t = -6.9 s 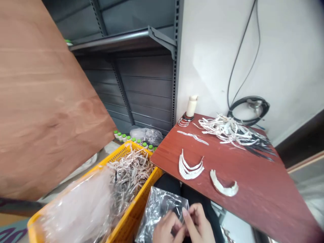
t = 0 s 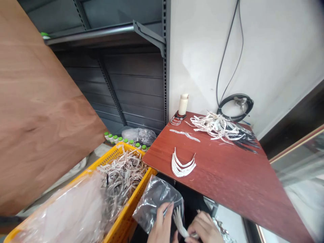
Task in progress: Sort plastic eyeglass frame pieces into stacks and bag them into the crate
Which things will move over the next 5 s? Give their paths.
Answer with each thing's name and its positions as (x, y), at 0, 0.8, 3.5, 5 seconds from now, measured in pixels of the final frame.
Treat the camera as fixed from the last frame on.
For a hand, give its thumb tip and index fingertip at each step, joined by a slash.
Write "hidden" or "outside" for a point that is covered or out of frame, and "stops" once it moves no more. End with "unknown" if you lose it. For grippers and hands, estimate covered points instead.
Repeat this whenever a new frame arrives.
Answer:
clear plastic zip bag: (157, 205) (167, 208) hidden hidden
small stack of white curved frame pieces: (183, 230) (200, 224) hidden hidden
left hand: (166, 233)/(172, 204) (181, 236)/(191, 208) unknown
right hand: (187, 238)/(192, 235) (202, 216)/(201, 215) (226, 137)/(225, 138) (238, 115)/(234, 122)

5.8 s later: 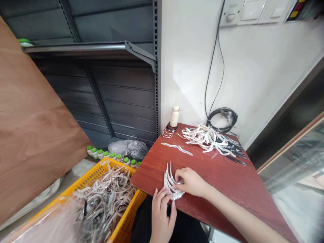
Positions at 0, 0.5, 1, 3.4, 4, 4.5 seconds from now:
clear plastic zip bag: hidden hidden hidden (144, 242) outside (129, 233)
large stack of white curved frame pieces: (173, 190) (174, 192) (173, 189) (181, 198) stops
left hand: (170, 203)/(173, 196) (170, 203)/(170, 194) (170, 203)/(171, 195) outside outside outside
right hand: (175, 187)/(177, 182) (179, 177)/(176, 178) (176, 187)/(176, 190) (158, 237)/(161, 219) outside/(154, 234) outside/(141, 241)

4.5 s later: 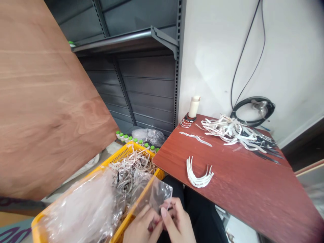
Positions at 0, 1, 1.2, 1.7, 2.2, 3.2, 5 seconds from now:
clear plastic zip bag: (153, 197) (162, 196) (163, 198) (166, 199) (164, 197) (164, 193) (164, 191)
left hand: (160, 216)/(156, 227) (168, 213)/(170, 220) (170, 217)/(169, 224) (162, 204)/(158, 208) (166, 218)/(172, 201) (169, 216)/(170, 202) (168, 215)/(171, 201)
right hand: (164, 209)/(162, 205) (176, 202)/(176, 209) (176, 203)/(176, 208) (176, 206)/(179, 204) (180, 200)/(180, 206) (197, 184)/(198, 182) (196, 185)/(196, 179)

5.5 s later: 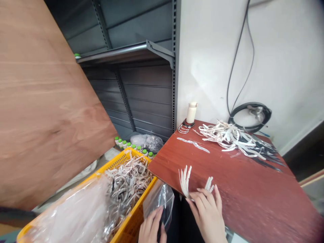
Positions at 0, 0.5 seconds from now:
large stack of white curved frame pieces: (191, 194) outside
left hand: (160, 224)/(163, 208) (158, 230)/(159, 207)
right hand: (191, 198)/(189, 194) outside

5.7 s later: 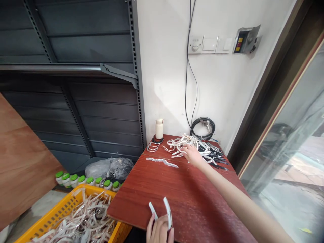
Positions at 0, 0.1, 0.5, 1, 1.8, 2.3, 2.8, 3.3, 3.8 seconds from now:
white curved frame piece: hidden hidden (170, 225) (170, 225) (165, 231) (173, 211) (173, 209) (176, 222) (176, 228)
white curved frame piece: hidden hidden hidden (193, 138) (166, 202) (168, 207) (168, 201) (172, 217) (176, 225)
right hand: (184, 153)/(181, 152) (182, 153)/(180, 153) (184, 148)/(183, 150) (195, 136)/(194, 137) (171, 190)/(167, 186) (173, 199)/(172, 200) (174, 200)/(174, 202) (176, 226)/(177, 225) (188, 172)/(188, 172)

